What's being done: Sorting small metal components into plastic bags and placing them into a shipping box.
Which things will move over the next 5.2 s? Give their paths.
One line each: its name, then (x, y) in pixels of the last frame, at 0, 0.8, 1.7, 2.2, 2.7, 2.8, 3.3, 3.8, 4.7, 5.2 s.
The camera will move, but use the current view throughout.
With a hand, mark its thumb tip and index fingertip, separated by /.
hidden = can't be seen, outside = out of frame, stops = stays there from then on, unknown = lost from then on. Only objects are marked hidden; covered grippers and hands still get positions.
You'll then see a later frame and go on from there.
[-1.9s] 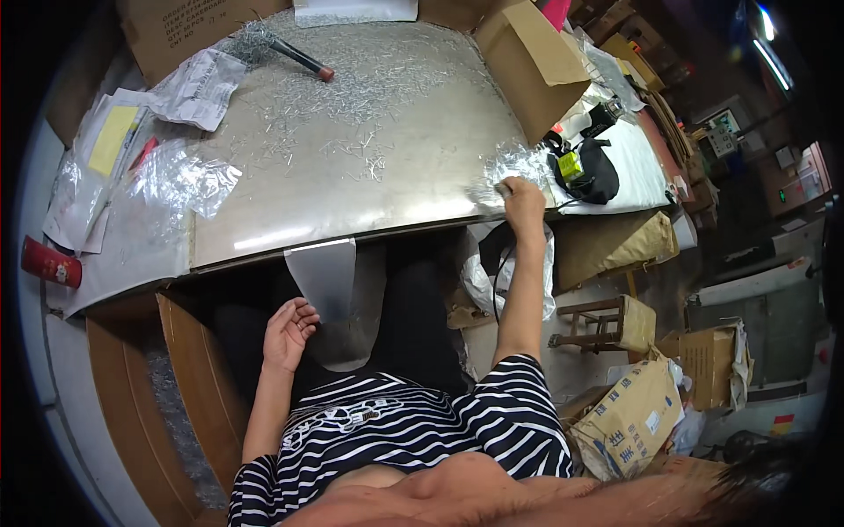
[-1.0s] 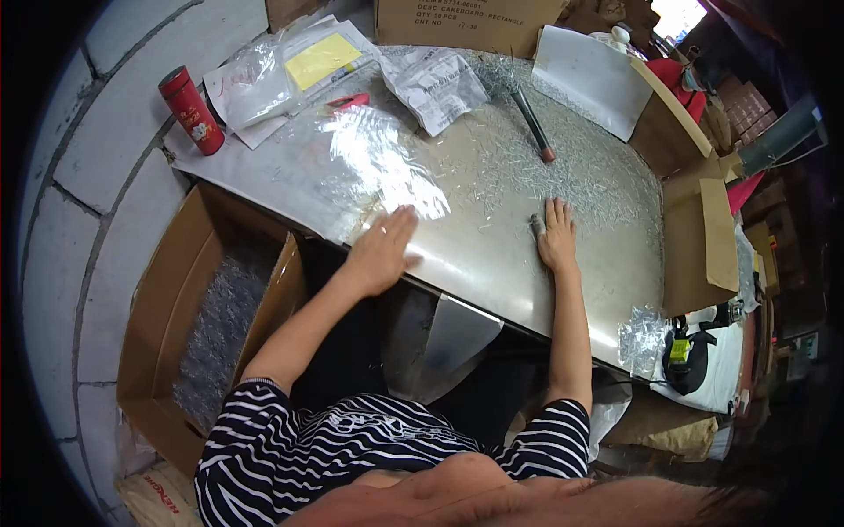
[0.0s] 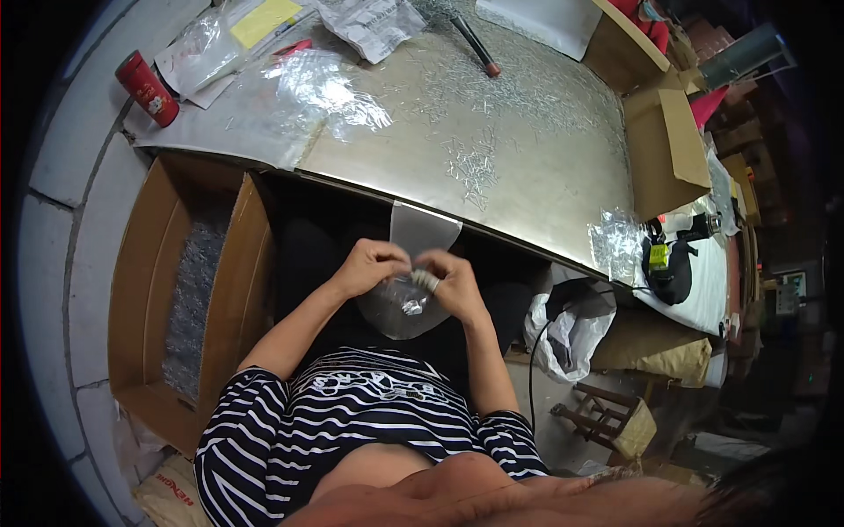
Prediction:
small clear plastic bag: (410, 292) (398, 282) (403, 298) (398, 308) (431, 267) (518, 238) hidden hidden hidden hidden
small clear plastic bag: hidden hidden hidden hidden hidden hidden hidden (371, 169) (409, 300) (406, 288)
left hand: (403, 269)/(405, 268) (398, 265)/(394, 253) (402, 302)/(418, 283) (395, 322)/(411, 302) (399, 280)/(410, 282) (402, 279)/(413, 282) (371, 233)/(376, 226) (366, 201)/(367, 176) (392, 293)/(386, 282) (400, 269)/(396, 263)
right hand: (416, 278)/(414, 267) (485, 161)/(487, 148) (446, 280)/(436, 262) (421, 286)/(417, 268) (448, 255)/(449, 250) (536, 229)/(532, 225) (582, 206)/(588, 183) (443, 145)/(443, 121) (433, 292)/(427, 287) (465, 160)/(468, 143)

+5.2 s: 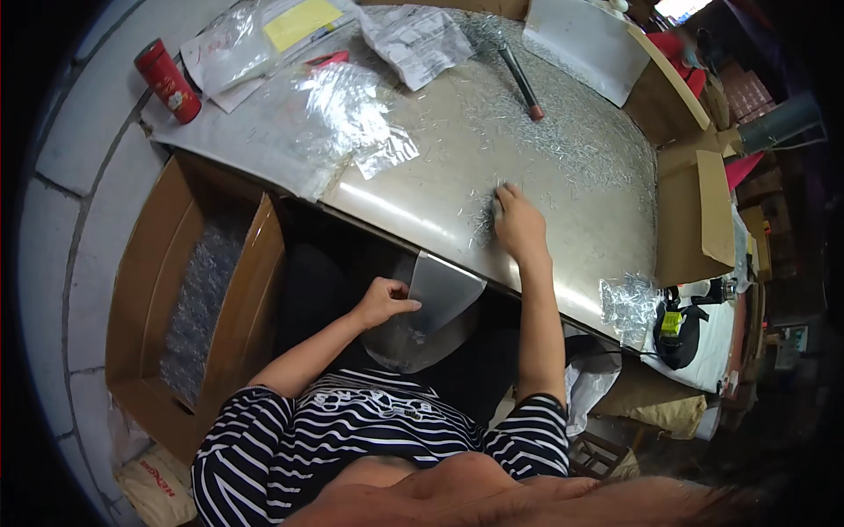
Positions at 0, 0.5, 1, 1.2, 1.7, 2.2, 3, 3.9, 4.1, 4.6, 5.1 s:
small clear plastic bag: (419, 329) (411, 338) (412, 336) (409, 335) (416, 344) (396, 357) (639, 296) hidden hidden hidden hidden
small clear plastic bag: hidden hidden hidden hidden hidden hidden hidden (393, 195) (380, 203) (420, 319) (413, 334)
left hand: (415, 310)/(412, 302) (382, 283)/(408, 313) (412, 337)/(424, 325) (411, 340)/(421, 327) (410, 336)/(422, 324) (404, 343)/(412, 338) (407, 315)/(419, 314) (387, 238)/(389, 208) (380, 220)/(379, 218) (420, 301)/(423, 296) (408, 323)/(405, 303)
right hand: (498, 208)/(503, 189) (460, 271)/(462, 244) (528, 342)/(468, 325) (522, 355)/(464, 337) (502, 353)/(450, 337) (411, 342)/(408, 329) (619, 311)/(635, 295) (553, 182)/(572, 165) (520, 195)/(539, 174) (433, 303)/(439, 284) (486, 300)/(483, 296)

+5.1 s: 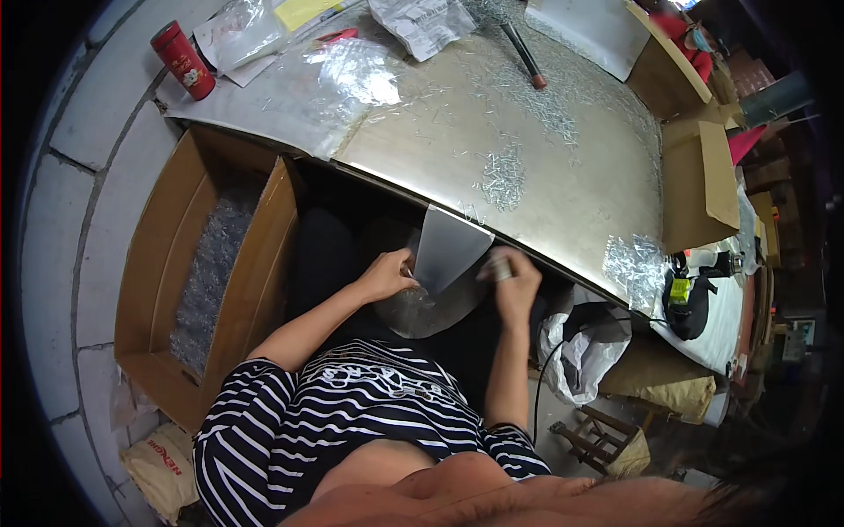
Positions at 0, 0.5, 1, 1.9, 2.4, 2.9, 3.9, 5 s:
small clear plastic bag: (421, 296) (419, 302) (423, 297) (431, 299) (629, 252) hidden hidden hidden
small clear plastic bag: hidden hidden hidden hidden hidden (363, 117) (404, 314) (425, 287)
left hand: (416, 285)/(413, 266) (403, 247)/(421, 275) (420, 299)/(434, 289) (431, 270)/(447, 270) (410, 259)/(423, 264) (393, 156)/(379, 120) (411, 295)/(411, 292) (428, 274)/(427, 265)
right hand: (492, 258)/(489, 254) (476, 253)/(475, 224) (453, 294)/(448, 271) (446, 287)/(445, 277) (622, 267)/(626, 256) (452, 160)/(443, 139) (425, 313)/(420, 305) (519, 172)/(527, 155)

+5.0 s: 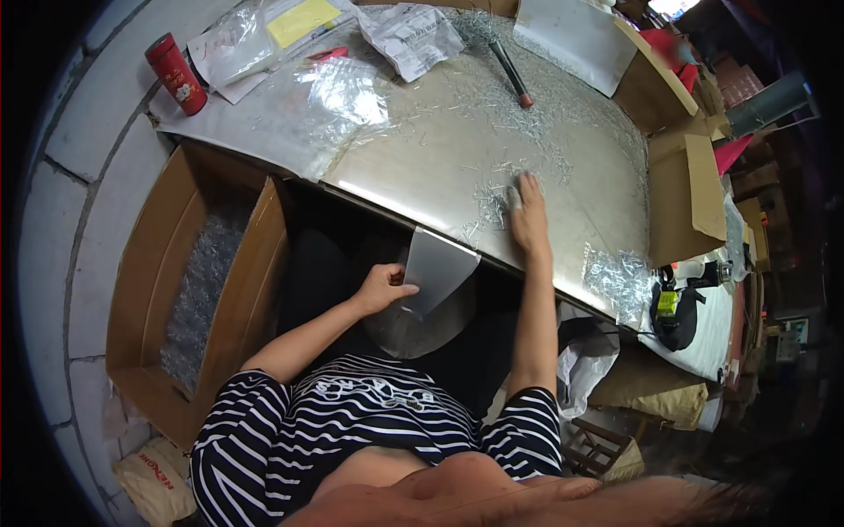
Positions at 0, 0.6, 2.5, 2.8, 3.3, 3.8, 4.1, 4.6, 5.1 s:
small clear plastic bag: (414, 306) (411, 319) (403, 329) (414, 299) (403, 292) (386, 279) (393, 279) (574, 279) hidden
left hand: (416, 293)/(415, 285) (389, 275)/(413, 294) (412, 306)/(418, 316) (405, 287)/(418, 280) (392, 278)/(399, 275) (378, 265)/(387, 256) (392, 273)/(398, 257) (432, 283)/(439, 279) (567, 271)/(585, 236)
right hand: (505, 191)/(514, 175) (473, 294)/(469, 275) (428, 316)/(428, 295) (431, 302)/(430, 297) (424, 278)/(424, 272) (404, 280)/(405, 272) (406, 286)/(406, 275) (585, 281)/(587, 281) (626, 329)/(631, 327)

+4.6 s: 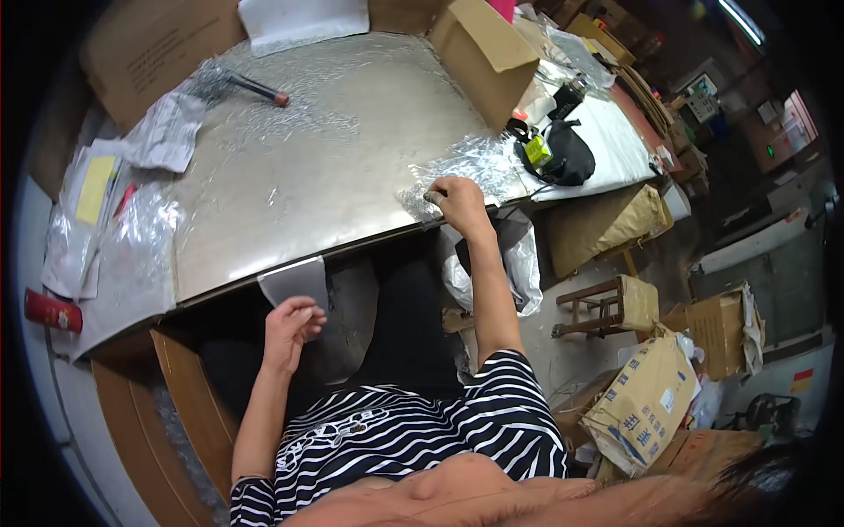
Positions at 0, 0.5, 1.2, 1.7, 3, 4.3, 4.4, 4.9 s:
stack of filled clear plastic bags: (468, 169) (463, 169) (455, 161) (444, 176) (404, 173) (381, 173) stops
small clear plastic bag: hidden hidden hidden hidden hidden (349, 152) (338, 133) (371, 171)
left hand: (301, 308)/(307, 300) (416, 198)/(407, 157) (430, 125)/(422, 115) (488, 136)/(483, 139) (402, 191)/(381, 153) (340, 143)/(340, 142) (327, 129)/(326, 129) (377, 156)/(377, 157)
right hand: (431, 194)/(435, 193) (513, 199)/(517, 193) (511, 171)/(520, 168) (488, 153)/(488, 156) (411, 139)/(419, 145) (386, 189)/(392, 154) (386, 188)/(390, 156) (392, 189)/(382, 160)

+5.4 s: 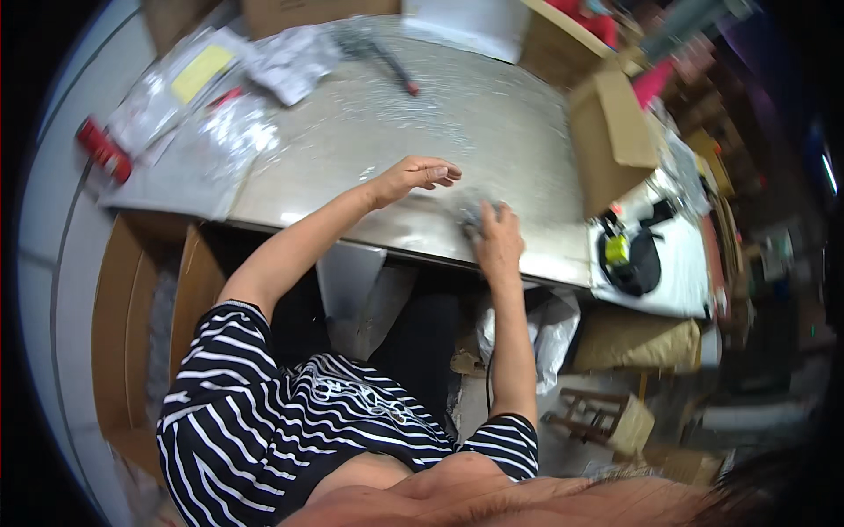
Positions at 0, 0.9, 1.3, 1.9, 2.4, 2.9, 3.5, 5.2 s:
stack of filled clear plastic bags: (476, 217) (473, 184) (488, 183) (483, 182) (413, 164) (167, 248) (199, 254) (197, 251)
left hand: (446, 169)/(457, 178) (174, 255)/(176, 254) (184, 277)/(184, 274) (188, 261)/(187, 261) (201, 268)/(203, 268) (211, 274)/(211, 277) (209, 281)/(211, 286) (199, 257)/(192, 249)
right hand: (482, 235)/(485, 203) (462, 194)/(482, 172) (468, 193)/(494, 174) (468, 193)/(496, 174) (373, 168)/(401, 146) (167, 250)/(163, 236) (197, 259)/(188, 251) (191, 249)/(175, 241)

